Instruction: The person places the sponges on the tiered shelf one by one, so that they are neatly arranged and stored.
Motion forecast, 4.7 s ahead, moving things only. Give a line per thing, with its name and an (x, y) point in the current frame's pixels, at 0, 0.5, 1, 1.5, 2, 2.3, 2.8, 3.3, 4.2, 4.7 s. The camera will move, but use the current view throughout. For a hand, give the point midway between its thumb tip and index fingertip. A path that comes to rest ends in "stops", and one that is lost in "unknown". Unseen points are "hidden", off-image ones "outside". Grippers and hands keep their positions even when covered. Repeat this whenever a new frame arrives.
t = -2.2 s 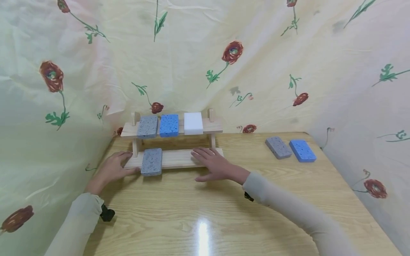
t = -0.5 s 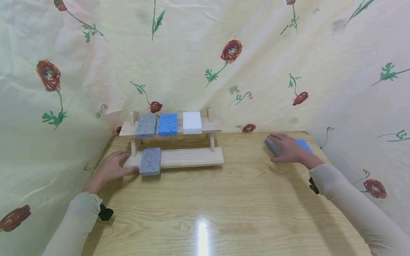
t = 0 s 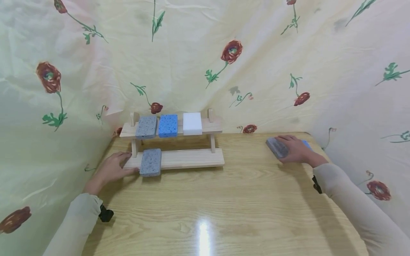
gray speckled sponge: (278, 147) (277, 147) (277, 147) (277, 146) (276, 147) (275, 146) (273, 149) (274, 150) (270, 148) (261, 145)
right hand: (284, 149) (285, 148) (285, 148) (284, 148) (284, 148) (282, 148) (282, 151) (282, 151) (278, 149) (269, 147)

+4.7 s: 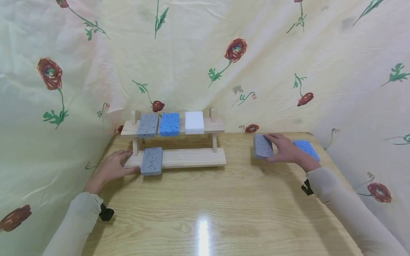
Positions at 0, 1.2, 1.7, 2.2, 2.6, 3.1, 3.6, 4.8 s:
gray speckled sponge: (264, 146) (233, 154) (226, 156) (220, 158) (214, 160) (205, 162) (196, 165) (187, 164)
right hand: (272, 147) (242, 155) (234, 157) (228, 158) (221, 160) (213, 163) (204, 166) (194, 165)

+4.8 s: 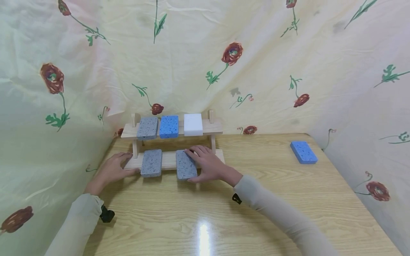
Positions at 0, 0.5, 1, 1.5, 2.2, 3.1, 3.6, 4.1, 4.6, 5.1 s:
gray speckled sponge: (186, 165) (184, 164) (181, 163) (177, 163) (175, 163) stops
right hand: (193, 165) (190, 165) (187, 164) (183, 163) (182, 163) unknown

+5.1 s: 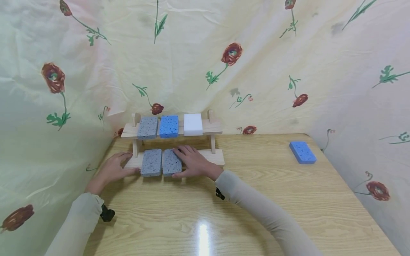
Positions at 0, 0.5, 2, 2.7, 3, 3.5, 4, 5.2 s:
right hand: (180, 162) (183, 162) (229, 156) (261, 155) (271, 155) (286, 154) (297, 152) (305, 152)

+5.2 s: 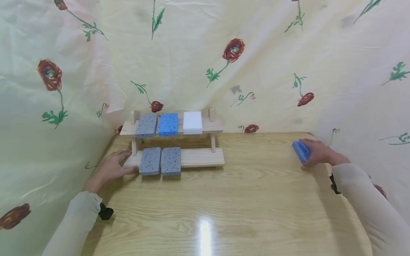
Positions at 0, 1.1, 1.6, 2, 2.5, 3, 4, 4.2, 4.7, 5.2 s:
blue speckled sponge: (303, 151) (303, 152) (303, 153) (301, 155) (298, 156) (296, 155) (283, 148) (279, 147) (270, 146) (259, 148)
right hand: (308, 153) (309, 152) (311, 154) (309, 155) (305, 157) (304, 156) (290, 149) (287, 148) (278, 147) (269, 148)

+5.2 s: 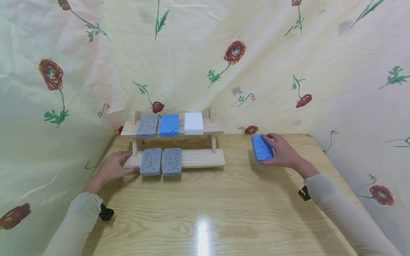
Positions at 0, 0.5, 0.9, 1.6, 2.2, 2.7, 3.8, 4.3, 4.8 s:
blue speckled sponge: (262, 148) (256, 151) (247, 153) (237, 157) (233, 158) (229, 159) (218, 163) (214, 162) (209, 160)
right hand: (269, 149) (262, 151) (253, 154) (243, 158) (238, 159) (234, 159) (223, 164) (218, 163) (213, 160)

